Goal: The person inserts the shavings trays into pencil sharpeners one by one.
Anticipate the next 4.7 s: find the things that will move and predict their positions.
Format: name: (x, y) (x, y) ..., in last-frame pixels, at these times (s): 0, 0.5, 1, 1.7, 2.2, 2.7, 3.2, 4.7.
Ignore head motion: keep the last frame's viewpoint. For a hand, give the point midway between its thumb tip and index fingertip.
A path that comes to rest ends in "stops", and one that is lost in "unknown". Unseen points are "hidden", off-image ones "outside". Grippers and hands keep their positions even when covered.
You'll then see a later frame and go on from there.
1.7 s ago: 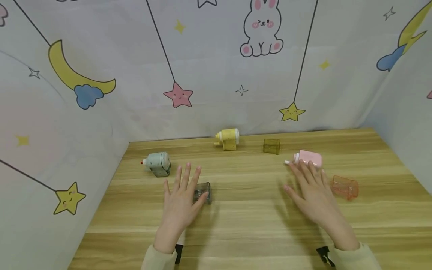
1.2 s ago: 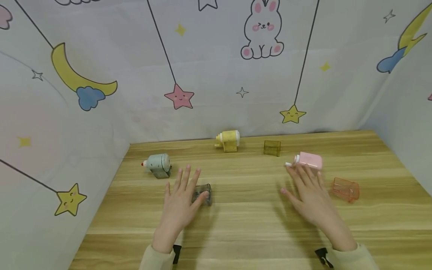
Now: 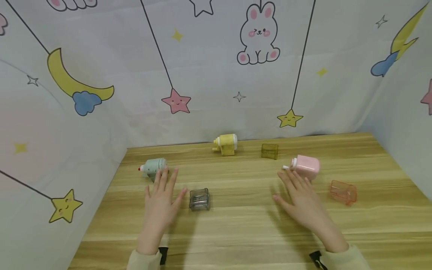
left hand: (179, 177) (173, 173) (168, 173) (162, 169) (162, 166) (161, 166) (161, 164) (162, 161)
right hand: (271, 182) (263, 186) (253, 192) (233, 198) (222, 197) (213, 197) (208, 196) (200, 198)

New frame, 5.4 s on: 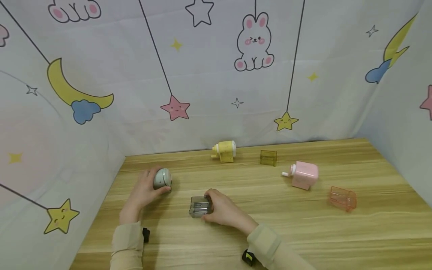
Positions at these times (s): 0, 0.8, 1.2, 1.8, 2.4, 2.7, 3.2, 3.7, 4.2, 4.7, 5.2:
mint green pencil sharpener: (162, 178) (168, 182) (171, 185) (176, 189) (179, 193) (180, 194) (182, 196) stops
left hand: (164, 177) (169, 181) (172, 182) (176, 188) (181, 191) (182, 193) (183, 195) stops

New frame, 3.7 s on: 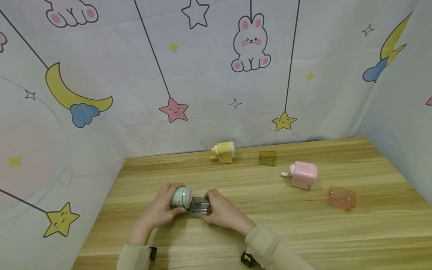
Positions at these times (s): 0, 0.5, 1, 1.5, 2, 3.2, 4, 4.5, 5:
right hand: (200, 207) (200, 206) (200, 204) (198, 202) (198, 201) (196, 201) stops

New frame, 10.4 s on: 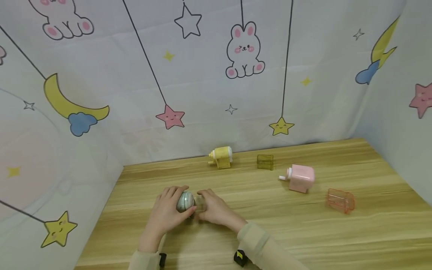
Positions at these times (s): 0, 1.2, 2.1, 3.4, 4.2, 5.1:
left hand: (189, 196) (205, 181) (214, 173) (215, 165) (217, 157) (217, 154)
right hand: (194, 202) (222, 187) (236, 181) (255, 171) (262, 168) (261, 165)

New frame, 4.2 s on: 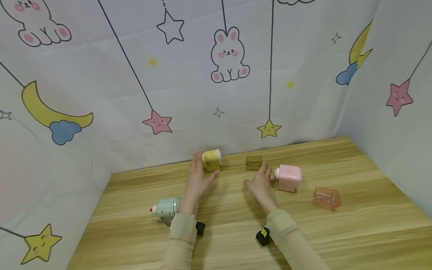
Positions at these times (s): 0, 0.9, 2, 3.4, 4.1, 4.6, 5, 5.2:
left hand: (206, 161) (206, 157) (206, 157) (209, 156) (210, 157) (212, 157) (213, 157) (215, 158)
right hand: (251, 169) (251, 166) (250, 163) (251, 159) (251, 160) (253, 162) (251, 163) (249, 164)

